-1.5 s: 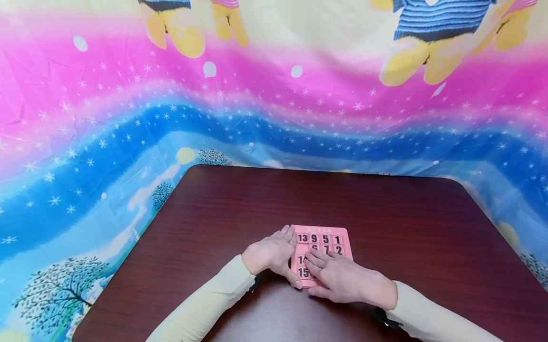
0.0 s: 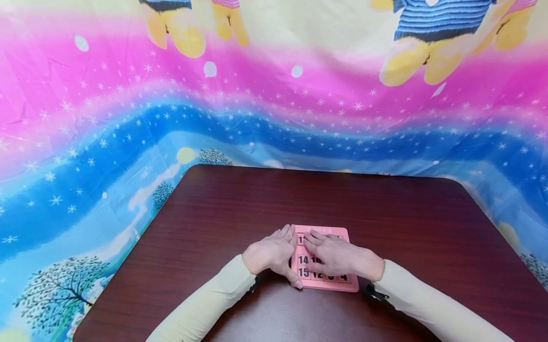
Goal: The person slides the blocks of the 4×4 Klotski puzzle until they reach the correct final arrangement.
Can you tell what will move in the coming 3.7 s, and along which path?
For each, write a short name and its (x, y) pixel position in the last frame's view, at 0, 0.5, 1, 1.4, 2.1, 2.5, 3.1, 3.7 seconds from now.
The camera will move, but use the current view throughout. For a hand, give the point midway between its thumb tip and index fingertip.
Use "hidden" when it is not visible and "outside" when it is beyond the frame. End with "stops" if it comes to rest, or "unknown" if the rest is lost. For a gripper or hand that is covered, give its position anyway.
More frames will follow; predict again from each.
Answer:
pink number 9 tile: (314, 238) (314, 238) (315, 238) (312, 238) (303, 238) stops
pink number 5 tile: (326, 239) (326, 239) (326, 239) (326, 239) (326, 239) (325, 238) (323, 238) (314, 238)
right hand: (307, 254) (309, 264) (317, 256) (315, 257) (307, 255) (324, 256) (323, 258) (314, 258)

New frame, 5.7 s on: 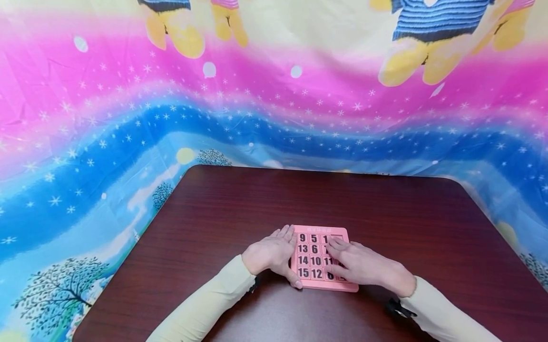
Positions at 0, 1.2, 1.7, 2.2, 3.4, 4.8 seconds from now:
pink number 3 tile: hidden (341, 262) (341, 262) (341, 261) (339, 250) (339, 250)
right hand: (329, 258) (342, 263) (341, 258) (345, 274) (344, 265) (347, 296)

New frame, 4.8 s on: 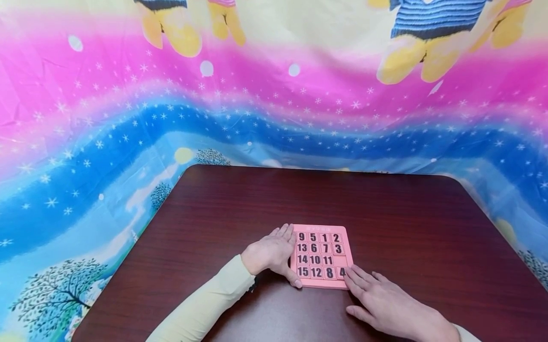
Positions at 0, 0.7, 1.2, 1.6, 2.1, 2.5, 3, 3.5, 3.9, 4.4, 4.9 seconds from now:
pink number 4 tile: (342, 273) (340, 261) stops
pink number 8 tile: (330, 273) (330, 273) (329, 272) (329, 272) (337, 273) (343, 273) stops
pink number 12 tile: (316, 273) (316, 273) (316, 273) (316, 273) (316, 273) (316, 273) (316, 272) (316, 273) (322, 272) (330, 273) hidden
right hand: (347, 295) (345, 281) (330, 305) (324, 308) (333, 307) (338, 307) (320, 306) (314, 304) (320, 305) (328, 303) (310, 295)

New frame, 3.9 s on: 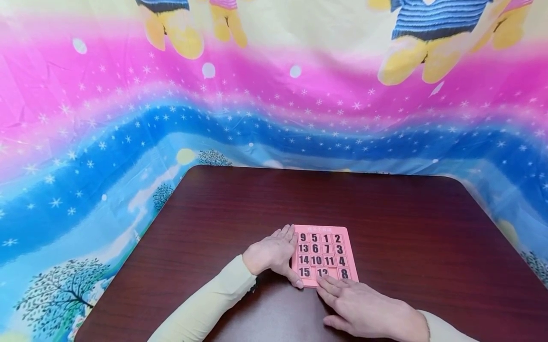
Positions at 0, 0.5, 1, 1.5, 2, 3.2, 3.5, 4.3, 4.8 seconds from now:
pink number 14 tile: (304, 259) (304, 259) (304, 259) (304, 259) (304, 259) (304, 262) (304, 269) stops
pink number 15 tile: (305, 272) (305, 272) (305, 272) (311, 273) (317, 273) hidden hidden hidden hidden
right hand: (321, 306) (330, 304) (311, 296) (318, 296) (320, 289) (310, 280) (311, 286) (313, 263) (310, 259)

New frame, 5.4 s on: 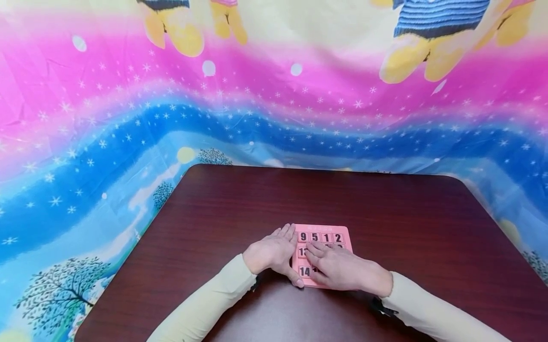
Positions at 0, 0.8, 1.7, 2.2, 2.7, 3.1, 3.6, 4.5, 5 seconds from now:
pink number 5 tile: (315, 237) (315, 237) (315, 237) (315, 237) (315, 237) (315, 237) (309, 237) (303, 237) (303, 237)
right hand: (311, 264) (311, 262) (308, 252) (309, 261) (315, 262) (319, 257) (310, 256) (325, 258) (324, 258)

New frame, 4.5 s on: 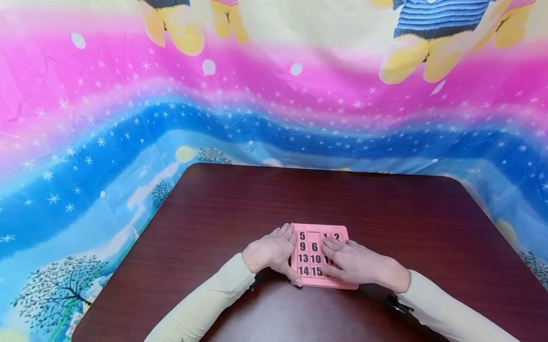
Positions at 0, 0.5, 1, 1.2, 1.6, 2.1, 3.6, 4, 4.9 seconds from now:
pink number 1 tile: (325, 237) (325, 237) (318, 237) stops
pink number 2 tile: (337, 237) (337, 237) (337, 237) (337, 237) (337, 237) (336, 237) (325, 237) stops
right hand: (324, 258) (323, 258) (316, 257) (312, 257) (316, 256) (335, 257) (327, 257) (342, 262) (342, 262)

